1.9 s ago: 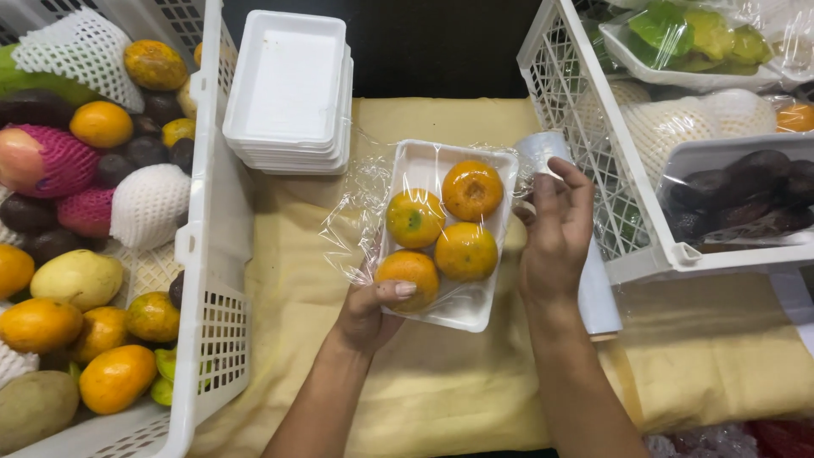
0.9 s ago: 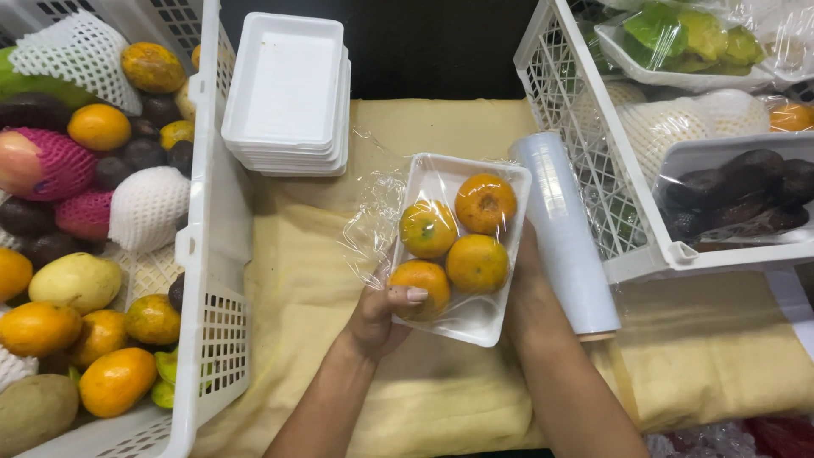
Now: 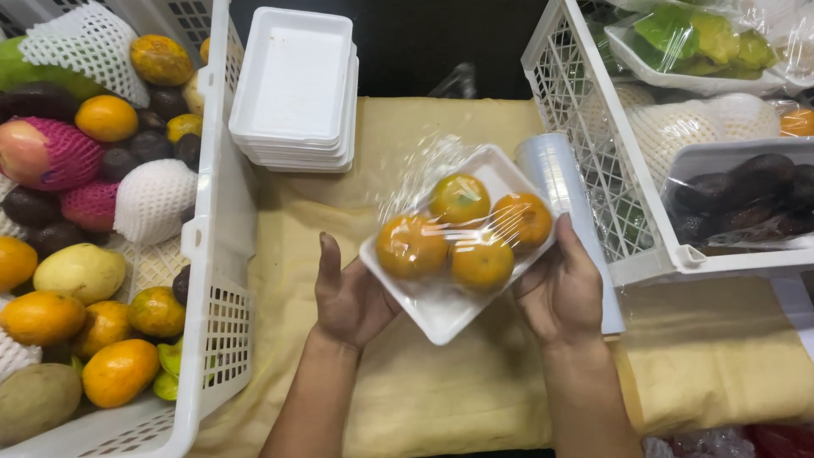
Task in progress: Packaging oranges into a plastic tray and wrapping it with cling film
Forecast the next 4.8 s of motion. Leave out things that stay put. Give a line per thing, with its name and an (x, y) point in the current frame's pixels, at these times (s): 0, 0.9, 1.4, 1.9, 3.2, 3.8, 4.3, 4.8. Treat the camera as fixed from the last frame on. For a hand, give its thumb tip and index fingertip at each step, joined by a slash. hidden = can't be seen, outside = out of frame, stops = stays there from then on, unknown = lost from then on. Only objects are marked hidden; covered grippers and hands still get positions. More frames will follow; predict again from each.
white foam tray of four oranges: (459, 243) (405, 225) (407, 231) (411, 231) (426, 263) (423, 261) (423, 265) (419, 259)
clear cling film sheet: (448, 223) (419, 197) (419, 204) (422, 203) (463, 267) (457, 264) (460, 267) (454, 262)
left hand: (325, 233)/(420, 215) (394, 265)/(382, 218) (386, 272)/(381, 223) (400, 269)/(388, 225) (415, 262)/(419, 241) (417, 262)/(419, 236) (413, 264)/(416, 240) (408, 259)/(411, 236)
right hand: (572, 208)/(525, 198) (503, 256)/(495, 257) (492, 263)/(486, 261) (483, 275)/(474, 261) (540, 188)/(538, 187) (520, 232)/(535, 223) (543, 207)/(552, 199) (520, 246)/(533, 227)

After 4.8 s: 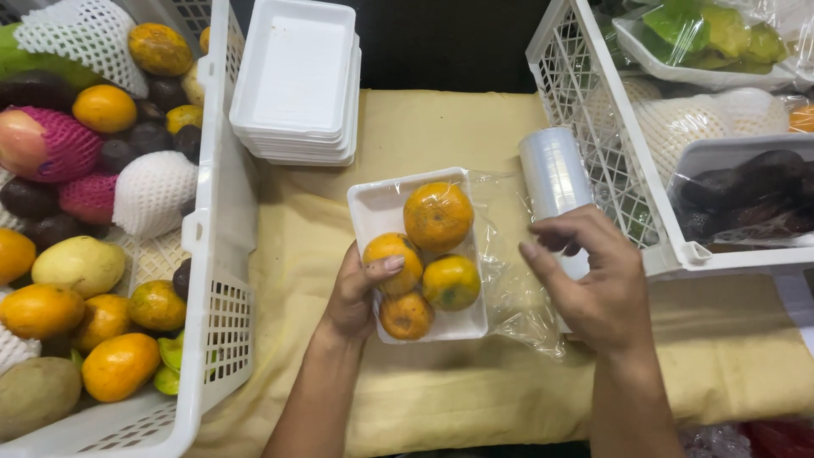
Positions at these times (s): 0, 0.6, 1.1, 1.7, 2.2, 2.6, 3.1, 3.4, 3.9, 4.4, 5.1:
white foam tray of four oranges: (418, 256) (421, 259) (424, 258) (433, 267) (422, 258) (420, 254) (416, 254) (419, 259) (434, 266) (436, 270) (446, 289)
clear cling film sheet: (454, 258) (455, 261) (459, 260) (466, 268) (458, 257) (453, 252) (445, 249) (441, 255) (439, 261) (440, 267) (447, 285)
left hand: (408, 256)/(410, 232) (416, 260)/(416, 234) (418, 262)/(419, 233) (434, 266)/(433, 237) (419, 250)/(420, 233) (412, 241)/(414, 227) (408, 241)/(412, 225) (396, 247)/(407, 233) (400, 255)/(417, 244) (405, 261)/(428, 249) (419, 272)/(430, 257)
right hand: (520, 242)/(533, 224) (530, 246)/(531, 243) (597, 248)/(585, 191) (569, 223)/(568, 172) (519, 263)/(533, 195) (514, 266)/(533, 202) (516, 256)/(532, 210) (509, 255)/(514, 224) (473, 261)/(466, 244) (511, 236)/(521, 207) (514, 216)/(504, 217)

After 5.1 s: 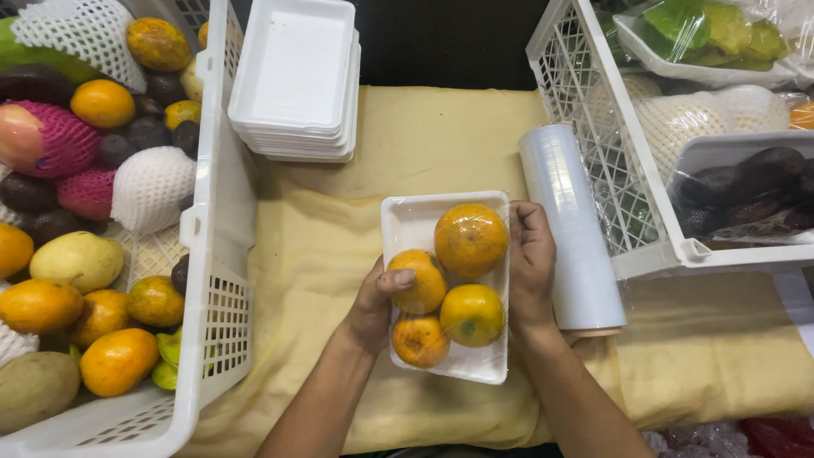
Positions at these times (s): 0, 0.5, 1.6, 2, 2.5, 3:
white foam tray of four oranges: (446, 286) (450, 288) (400, 240) (389, 231) (440, 239) (454, 252)
clear cling film sheet: (448, 282) (450, 286) (400, 240) (389, 231) (440, 236) (454, 250)
left hand: (419, 270)/(430, 255) (423, 260)/(435, 257) (348, 238)/(369, 206) (354, 260)/(353, 216) (327, 221)/(394, 189) (387, 222)/(418, 201)
right hand: (515, 213)/(505, 215) (470, 249)/(464, 244) (458, 292)/(456, 277) (478, 285)/(447, 254) (522, 241)/(499, 236) (535, 241)/(517, 224)

